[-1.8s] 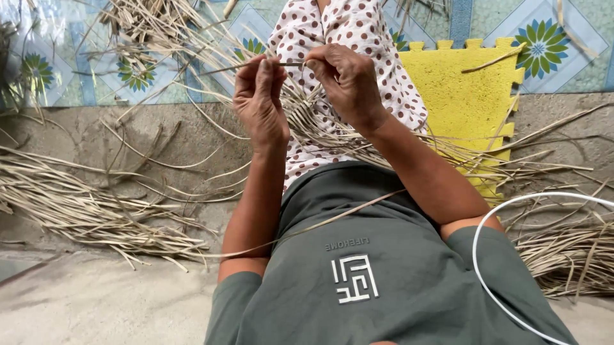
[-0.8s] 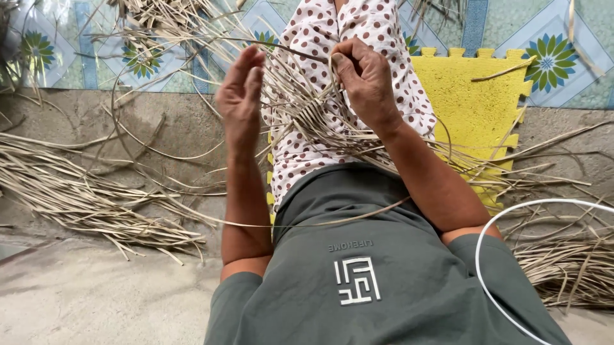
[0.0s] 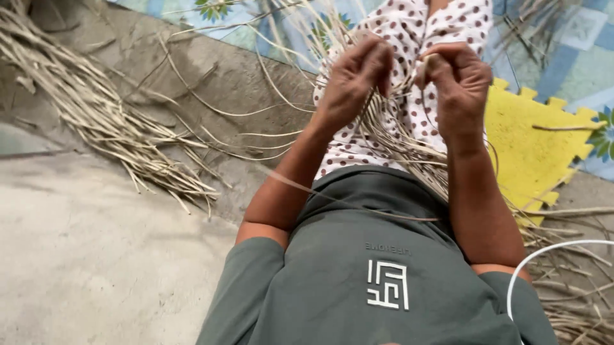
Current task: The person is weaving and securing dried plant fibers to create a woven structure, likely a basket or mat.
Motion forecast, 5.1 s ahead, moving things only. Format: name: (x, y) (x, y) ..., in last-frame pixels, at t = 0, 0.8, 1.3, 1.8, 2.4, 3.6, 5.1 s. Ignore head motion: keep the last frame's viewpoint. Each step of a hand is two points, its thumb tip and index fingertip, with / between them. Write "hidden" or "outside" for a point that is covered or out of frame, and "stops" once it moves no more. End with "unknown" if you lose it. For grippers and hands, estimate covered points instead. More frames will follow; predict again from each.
single long dried fiber strand: (411, 75) (502, 131) (453, 119) (465, 91) (420, 66) (406, 59) (433, 78)
left hand: (384, 54)/(394, 64) (328, 87)/(319, 108) (356, 49)/(363, 46) (446, 78)/(455, 64) (379, 31)/(379, 27) (345, 26)/(342, 21) (379, 47)/(370, 30)
right hand: (429, 58)/(426, 55) (561, 56)/(542, 72) (508, 66)/(494, 63) (480, 84)/(466, 83) (453, 99)/(452, 101) (480, 81)/(478, 86) (486, 107)/(482, 106)

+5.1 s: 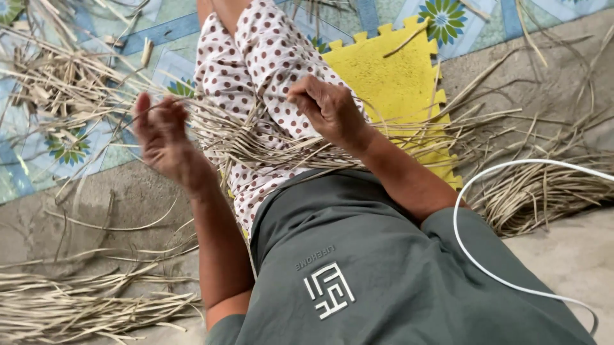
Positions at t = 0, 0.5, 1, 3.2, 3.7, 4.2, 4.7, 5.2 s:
single long dried fiber strand: (235, 103) (401, 81) (503, 67) hidden (282, 118) (250, 107) (220, 144) (229, 137)
left hand: (171, 110)/(153, 101) (313, 171)/(315, 144) (221, 99)/(159, 77) (227, 124)/(232, 125) (283, 120)/(284, 110) (18, 291)/(5, 282) (192, 162)/(186, 157) (220, 151)/(222, 156)

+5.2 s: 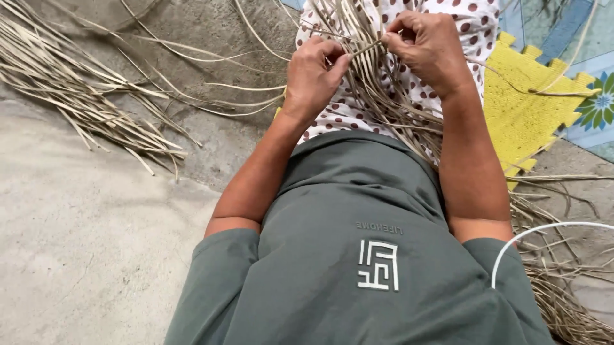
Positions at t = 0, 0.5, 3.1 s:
single long dried fiber strand: (365, 50) (367, 42) (376, 35)
partly woven bundle of dried fibers: (368, 67) (368, 67) (351, 57)
left hand: (345, 57)/(341, 63) (354, 53)/(356, 46) (354, 30)/(362, 21)
right hand: (389, 36)/(387, 36) (375, 44)/(377, 45) outside

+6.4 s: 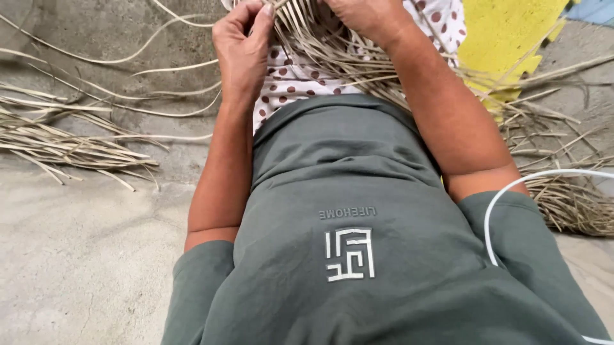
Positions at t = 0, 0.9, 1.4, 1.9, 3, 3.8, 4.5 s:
single long dried fiber strand: (282, 4) (290, 8) (287, 6) hidden hidden outside hidden
partly woven bundle of dried fibers: (303, 25) (300, 25) (300, 25) (286, 41) (285, 26) (290, 28) (295, 28)
left hand: (268, 13)/(277, 16) (267, 21)/(271, 22) (264, 27)/(268, 21) (273, 21)/(272, 31) (275, 26)/(278, 26) (276, 22)/(281, 24) (285, 33)/(288, 26)

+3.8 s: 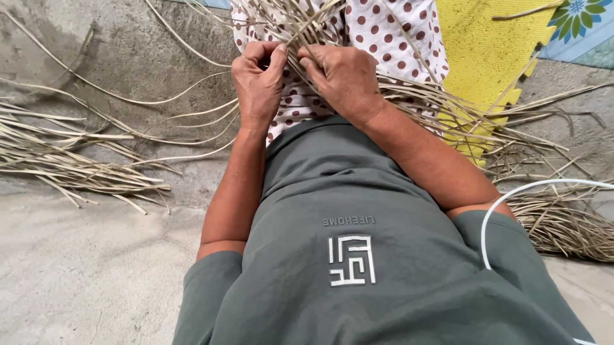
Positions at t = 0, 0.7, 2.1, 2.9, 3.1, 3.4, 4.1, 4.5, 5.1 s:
partly woven bundle of dried fibers: (296, 54) (300, 54) (295, 51) (303, 58) (306, 55) (308, 55) stops
left hand: (283, 49)/(287, 50) (291, 58)/(294, 53) (287, 51)/(287, 42) (293, 49)/(293, 49) (294, 48)/(295, 54) (297, 54)/(295, 61) (297, 49)/(298, 38) (301, 51)/(304, 49) (305, 50)/(301, 51)
right hand: (307, 59)/(301, 53) (289, 34)/(285, 43) (298, 72)/(298, 70) (312, 69)/(310, 68) (314, 67)/(315, 72) (308, 38)/(303, 42) (288, 29)/(299, 35) (300, 44)/(303, 40) (317, 73)/(315, 71)

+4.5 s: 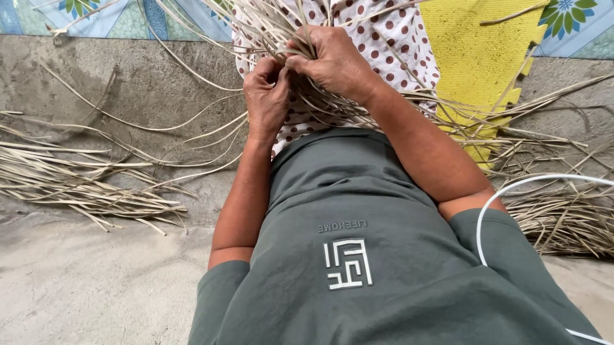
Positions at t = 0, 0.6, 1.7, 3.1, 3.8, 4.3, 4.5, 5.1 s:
partly woven bundle of dried fibers: (299, 75) (300, 73) (304, 73) (308, 69) (306, 69) (308, 69) (314, 73) (306, 70)
right hand: (289, 60)/(291, 57) (308, 85)/(306, 84) (315, 85)/(314, 82) (308, 86)/(309, 81) (316, 78)/(318, 85) (304, 47)/(305, 56) (294, 52)/(301, 48) (311, 74)/(313, 73)

